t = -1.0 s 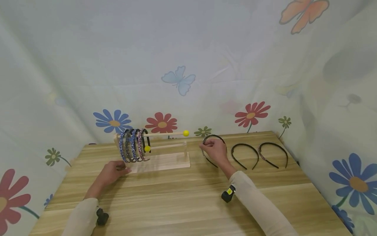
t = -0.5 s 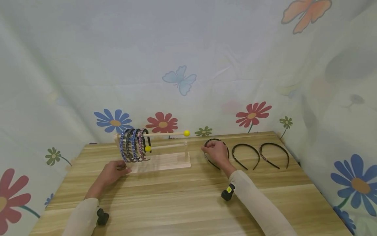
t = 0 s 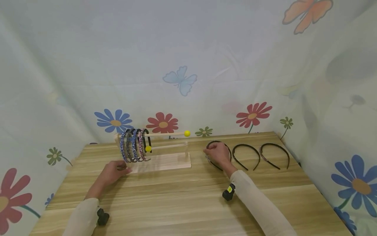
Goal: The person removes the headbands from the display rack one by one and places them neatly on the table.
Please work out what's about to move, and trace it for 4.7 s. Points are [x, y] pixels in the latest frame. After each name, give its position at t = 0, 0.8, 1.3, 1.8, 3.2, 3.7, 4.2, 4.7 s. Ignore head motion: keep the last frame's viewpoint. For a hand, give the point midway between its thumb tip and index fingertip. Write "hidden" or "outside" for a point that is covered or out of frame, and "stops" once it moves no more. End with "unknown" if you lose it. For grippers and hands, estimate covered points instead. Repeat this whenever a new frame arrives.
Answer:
right hand: [202, 150] [201, 149] [200, 151] [202, 141] [162, 146] [146, 150] [140, 150] [138, 152]

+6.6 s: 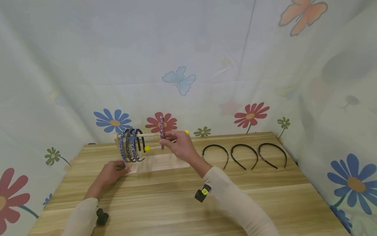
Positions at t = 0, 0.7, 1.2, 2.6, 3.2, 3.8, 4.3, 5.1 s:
pink rhinestone headband: [162, 132] [175, 126] [186, 125] [238, 136] [259, 150] [277, 164] [289, 174] [294, 185]
right hand: [157, 139] [170, 131] [180, 127] [225, 135] [244, 147] [260, 158] [271, 167] [273, 176]

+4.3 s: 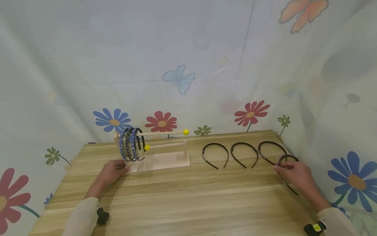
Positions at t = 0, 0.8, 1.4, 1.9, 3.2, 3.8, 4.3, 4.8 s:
pink rhinestone headband: [289, 172] [294, 183] stops
right hand: [271, 165] [273, 174] [272, 174] [272, 170] [217, 146] [185, 147] [161, 145] [141, 147]

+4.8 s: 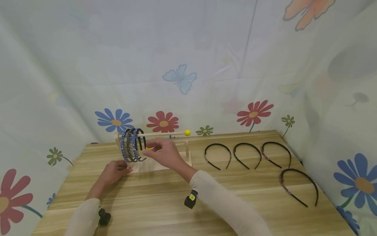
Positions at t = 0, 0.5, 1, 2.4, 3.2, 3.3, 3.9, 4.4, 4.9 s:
blue rhinestone headband: [137, 144] [137, 144] [137, 143] [148, 135] [159, 133] [161, 132] [167, 127] [179, 124] [191, 123]
right hand: [142, 147] [133, 150] [133, 152] [145, 141] [156, 139] [156, 139] [163, 133] [174, 130] [185, 128]

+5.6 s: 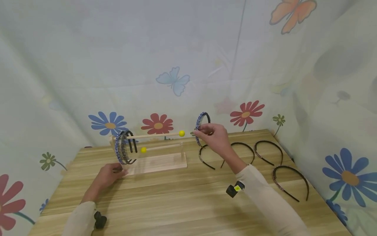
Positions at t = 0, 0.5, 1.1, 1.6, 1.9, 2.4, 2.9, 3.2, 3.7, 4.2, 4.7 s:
blue rhinestone headband: [203, 128] [214, 137] [227, 151] [238, 163] [243, 169] [252, 175] [255, 179] [256, 181] stops
right hand: [193, 131] [200, 137] [212, 149] [223, 160] [227, 164] [236, 169] [237, 174] [237, 175] [237, 176] [237, 175] [240, 171]

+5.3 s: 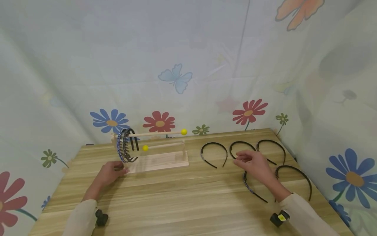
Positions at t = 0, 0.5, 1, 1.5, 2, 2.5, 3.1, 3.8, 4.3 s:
gray rhinestone headband: [128, 145] [128, 145] [128, 145] [128, 145] [128, 145] [128, 145] [128, 143] [129, 141] [135, 137]
right hand: [229, 157] [206, 149] [178, 146] [153, 148] [134, 151] [124, 153] [124, 153] [127, 151] [132, 147]

